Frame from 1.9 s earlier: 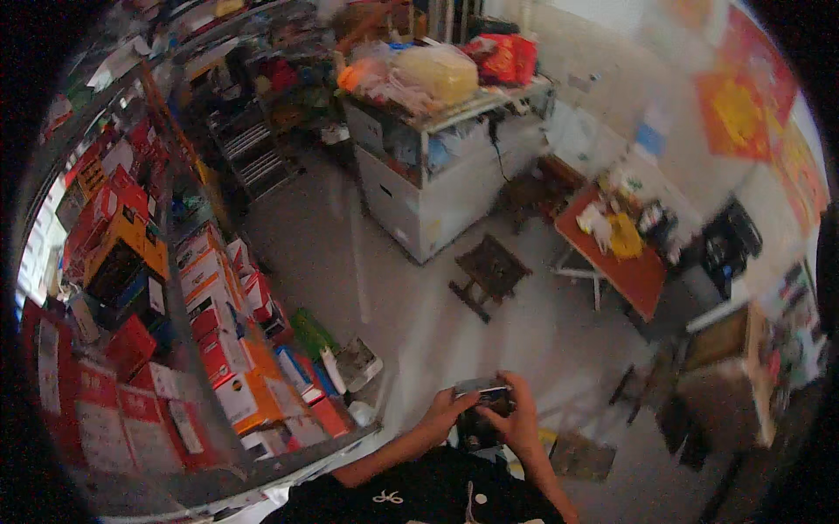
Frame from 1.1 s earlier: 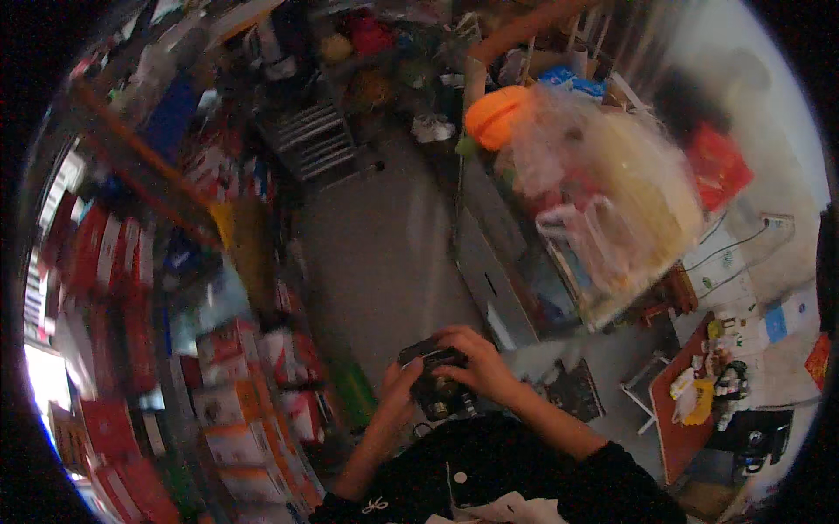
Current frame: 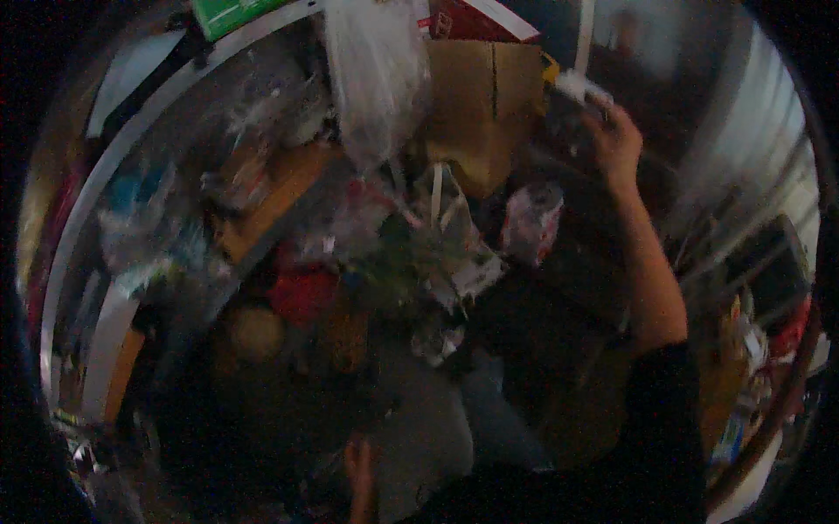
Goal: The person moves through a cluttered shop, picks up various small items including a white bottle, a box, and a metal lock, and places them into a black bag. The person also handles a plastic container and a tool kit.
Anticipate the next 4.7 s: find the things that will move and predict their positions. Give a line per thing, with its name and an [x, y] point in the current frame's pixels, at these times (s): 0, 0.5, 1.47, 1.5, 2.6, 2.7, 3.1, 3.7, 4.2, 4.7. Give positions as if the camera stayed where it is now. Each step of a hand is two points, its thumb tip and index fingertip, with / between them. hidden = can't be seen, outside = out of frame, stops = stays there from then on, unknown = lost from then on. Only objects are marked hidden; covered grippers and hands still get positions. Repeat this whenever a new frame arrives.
left hand: [365, 442]/[357, 436] [396, 390]/[383, 397] outside outside unknown
right hand: [582, 117]/[585, 96] [481, 29]/[478, 17] outside outside unknown

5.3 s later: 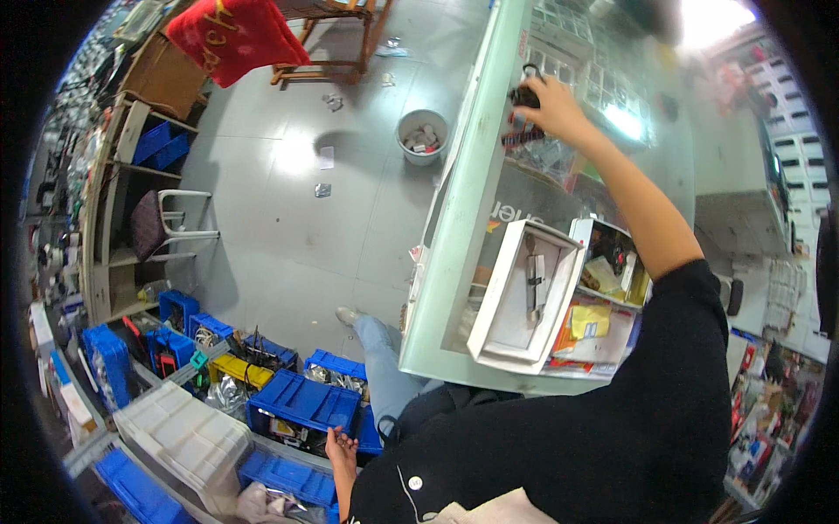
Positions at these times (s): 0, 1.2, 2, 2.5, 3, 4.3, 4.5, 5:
left hand: [325, 426]/[338, 427] [352, 36]/[366, 28] outside outside outside outside outside outside
right hand: [517, 114]/[523, 86] [380, 46]/[358, 46] outside outside outside outside outside outside

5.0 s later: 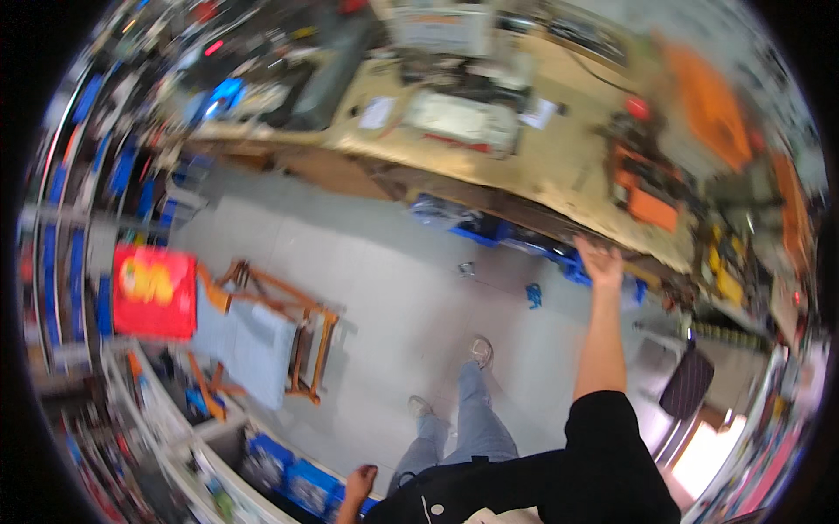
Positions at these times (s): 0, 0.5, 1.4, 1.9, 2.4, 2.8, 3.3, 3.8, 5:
translucent square plastic box: [202, 517] [202, 517] [202, 517] [202, 517] [203, 516] outside outside outside outside
left hand: [377, 468]/[375, 468] [397, 480]/[398, 478] [381, 509]/[389, 507] outside outside outside [229, 522]/outside outside outside
right hand: [612, 249]/[593, 241] [518, 350]/[517, 351] [315, 417]/[319, 414] [202, 504]/[193, 503] [208, 509]/[200, 510] outside outside outside outside

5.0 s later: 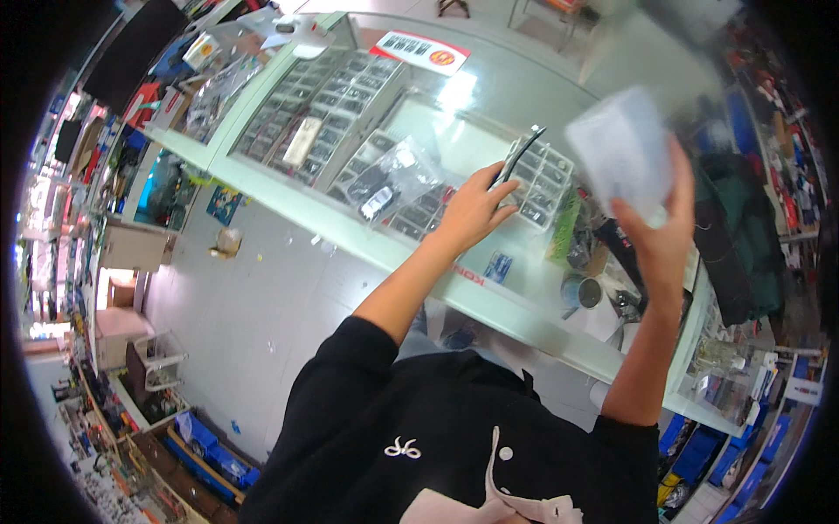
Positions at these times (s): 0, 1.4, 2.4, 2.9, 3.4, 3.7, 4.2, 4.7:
translucent square plastic box: [621, 152] [538, 209] [502, 253] [446, 94] outside outside outside outside
left hand: [507, 209]/[512, 182] [472, 211]/[479, 191] [463, 257]/[482, 212] [419, 104]/[413, 56] [378, 24]/outside outside outside outside
right hand: [620, 199]/[670, 138] [523, 247]/[565, 201] [494, 284]/[537, 235] [532, 301]/[560, 281] [543, 312]/[562, 297] [548, 313]/[565, 298] stops

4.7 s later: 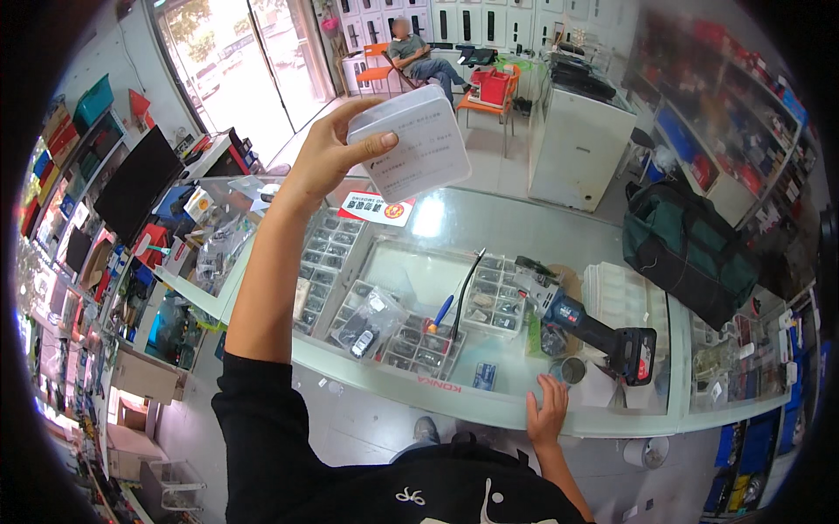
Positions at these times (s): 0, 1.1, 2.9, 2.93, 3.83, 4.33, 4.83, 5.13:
translucent square plastic box: [409, 143] [415, 157] [520, 351] [520, 350] [505, 380] [496, 392] stops
left hand: [400, 142]/[383, 108] [409, 153]/[390, 119] [497, 402]/[472, 322] [495, 406]/[461, 307] [485, 418]/[485, 341] [484, 422]/[492, 352] [478, 417]/[488, 351] [480, 416]/[490, 353]
right hand: [531, 395]/[541, 379] [531, 395]/[540, 380] [510, 398]/[552, 315] [514, 397]/[554, 315] [508, 422]/[520, 363] [497, 428]/[508, 368] [489, 424]/[498, 364] [488, 421]/[495, 368]

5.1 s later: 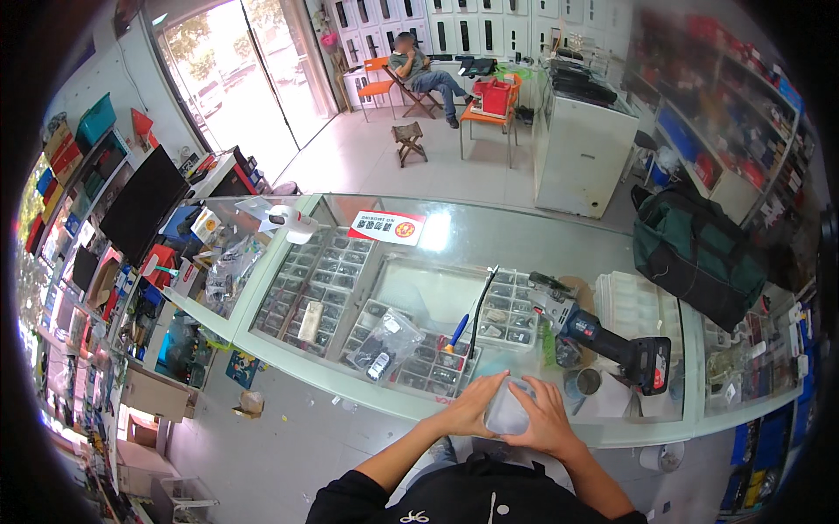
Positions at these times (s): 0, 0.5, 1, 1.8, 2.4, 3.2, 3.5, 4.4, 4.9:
translucent square plastic box: [509, 407] [510, 408] [510, 408] [511, 408] [510, 408] [511, 407] [522, 397] [505, 419] [508, 405]
left hand: [498, 432]/[507, 370] [500, 433]/[507, 371] [501, 434]/[506, 369] [501, 433]/[506, 370] [502, 434]/[505, 371] [503, 433]/[505, 370] [513, 431]/[502, 371] [467, 405]/[507, 382] [477, 383]/[516, 372]

